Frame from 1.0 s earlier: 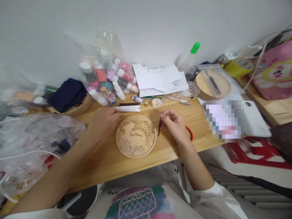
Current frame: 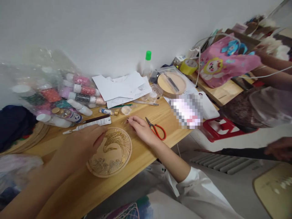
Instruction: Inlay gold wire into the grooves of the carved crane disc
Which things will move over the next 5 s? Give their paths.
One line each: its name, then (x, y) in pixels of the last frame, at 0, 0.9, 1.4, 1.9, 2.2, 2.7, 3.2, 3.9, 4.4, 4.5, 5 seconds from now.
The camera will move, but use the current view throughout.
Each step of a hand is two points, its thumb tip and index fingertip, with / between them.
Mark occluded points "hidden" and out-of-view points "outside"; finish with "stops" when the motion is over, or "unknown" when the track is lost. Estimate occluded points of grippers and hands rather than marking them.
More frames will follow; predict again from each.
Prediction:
black tweezers: (127, 142) (122, 162) (122, 162) (127, 169) (126, 165) (123, 162) (124, 160) (124, 161) (130, 162) (131, 163) (131, 178)
thin gold wire: hidden (66, 205) (69, 197) (118, 175) (69, 198) (71, 197) (72, 190) (73, 188) (76, 189) (76, 191) (122, 182)
left hand: (103, 133)/(106, 135) (115, 168)/(119, 171) (113, 170)/(120, 173) (116, 178)/(119, 184) (117, 171)/(121, 183) (117, 170)/(122, 176) (117, 169)/(123, 172) (116, 168)/(122, 171) (117, 169)/(123, 175) (117, 172)/(124, 176) (116, 183)/(122, 189)
right hand: (126, 119)/(126, 123) (110, 168)/(117, 170) (112, 169)/(118, 171) (119, 173)/(118, 178) (119, 166)/(126, 172) (116, 165)/(127, 169) (117, 164)/(127, 169) (115, 164)/(130, 169) (118, 170)/(129, 169) (118, 173)/(131, 172) (128, 178)/(125, 182)

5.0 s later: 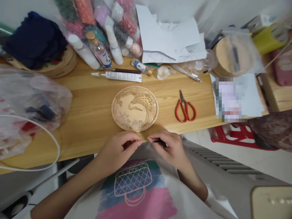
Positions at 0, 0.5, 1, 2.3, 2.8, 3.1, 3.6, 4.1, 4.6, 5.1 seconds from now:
black tweezers: (160, 142) (161, 134) (159, 133) (160, 127) (166, 123) (175, 132) (165, 139) (160, 148) (161, 148) (164, 147)
thin gold wire: (145, 141) (143, 130) (101, 138) (93, 133) (91, 141) (91, 147) (90, 151) (90, 152) (89, 146) (89, 145)
left hand: (140, 139)/(143, 146) (136, 134)/(139, 136) (138, 131)/(139, 134) (127, 126)/(131, 125) (125, 129)/(132, 126) (123, 130)/(132, 126) (122, 132)/(133, 126) (121, 132)/(131, 126) stops
right hand: (151, 140)/(148, 142) (150, 133)/(147, 134) (147, 131)/(146, 133) (155, 130)/(148, 121) (176, 122)/(168, 108) (165, 127)/(164, 111) (153, 131)/(147, 123) (150, 139)/(144, 128) (150, 139)/(143, 130) (153, 138)/(145, 130)

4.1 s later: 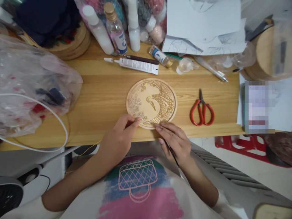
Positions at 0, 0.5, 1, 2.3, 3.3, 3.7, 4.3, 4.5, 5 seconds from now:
round carved wooden crane disc: (152, 103) (152, 104) (152, 104) (152, 104) (152, 104) (154, 104) (158, 107) stops
black tweezers: (172, 151) (171, 151) (177, 151) (167, 130) (160, 125) (170, 120) (173, 122) (174, 123) (175, 123)
thin gold wire: (97, 144) (97, 138) (97, 137) (96, 133) (96, 133) (97, 126) (100, 108) stops
left hand: (130, 127)/(141, 121) (130, 127)/(141, 121) (132, 127)/(140, 121) (130, 125)/(138, 120) (134, 123)/(138, 122) (134, 119)/(137, 121) (131, 115)/(136, 118) (131, 114)/(137, 117) (132, 114)/(138, 115)
right hand: (160, 138)/(156, 127) (160, 138)/(155, 128) (163, 138)/(157, 130) (154, 127)/(152, 124) (148, 123)/(145, 122) (156, 119)/(153, 117) (159, 120)/(157, 117) (159, 120)/(157, 118) (162, 121)/(160, 119)

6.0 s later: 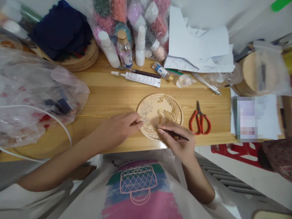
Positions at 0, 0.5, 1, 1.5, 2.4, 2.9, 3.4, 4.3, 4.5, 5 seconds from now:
black tweezers: (172, 133) (163, 132) (162, 131) (162, 132) (162, 131) (162, 132) (162, 132) (185, 129) (188, 129) (177, 138)
thin gold wire: (106, 117) (106, 117) (106, 117) (100, 128) (145, 131) (145, 132) (146, 132) hidden hidden (130, 113)
left hand: (140, 124)/(140, 125) (140, 125)/(139, 127) (140, 125)/(139, 126) (137, 128)/(140, 126) (141, 139)/(147, 130) (144, 139)/(151, 134) (146, 140)/(153, 134) (141, 138)/(147, 130) (138, 136)/(144, 129) (123, 118)/(132, 115)
right hand: (159, 131)/(157, 130) (152, 130)/(149, 129) (152, 130)/(149, 129) (151, 129)/(148, 129) (150, 129)/(148, 130) (150, 129)/(149, 130) (150, 130)/(148, 130) (170, 124)/(171, 122) (175, 123)/(176, 122) (165, 133)/(164, 131)

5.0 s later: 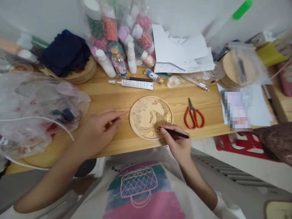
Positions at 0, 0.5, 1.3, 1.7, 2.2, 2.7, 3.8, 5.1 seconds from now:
black tweezers: (173, 132) (168, 138) (166, 126) stops
thin gold wire: (127, 114) hidden hidden hidden hidden hidden (90, 134) (89, 133)
left hand: (122, 118)/(130, 116) (123, 124)/(132, 122) (124, 122)/(132, 121) (125, 124)/(132, 122) (126, 124)/(132, 121) (126, 125)/(134, 120) (124, 124)/(134, 120) (123, 123)/(133, 120)
right hand: (161, 129)/(161, 128) (156, 136)/(155, 134) (154, 127)/(152, 125) stops

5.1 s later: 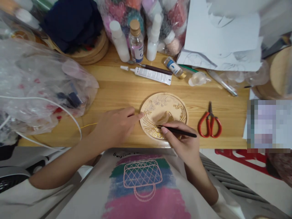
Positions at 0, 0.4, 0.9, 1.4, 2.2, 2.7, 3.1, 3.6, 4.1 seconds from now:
black tweezers: (177, 131) (176, 131) (176, 131) (177, 131) (166, 110) (165, 109) stops
right hand: (162, 129)/(162, 127) (162, 129)/(161, 127) (162, 129)/(161, 126) (162, 129)/(161, 126) (152, 112)/(150, 111) stops

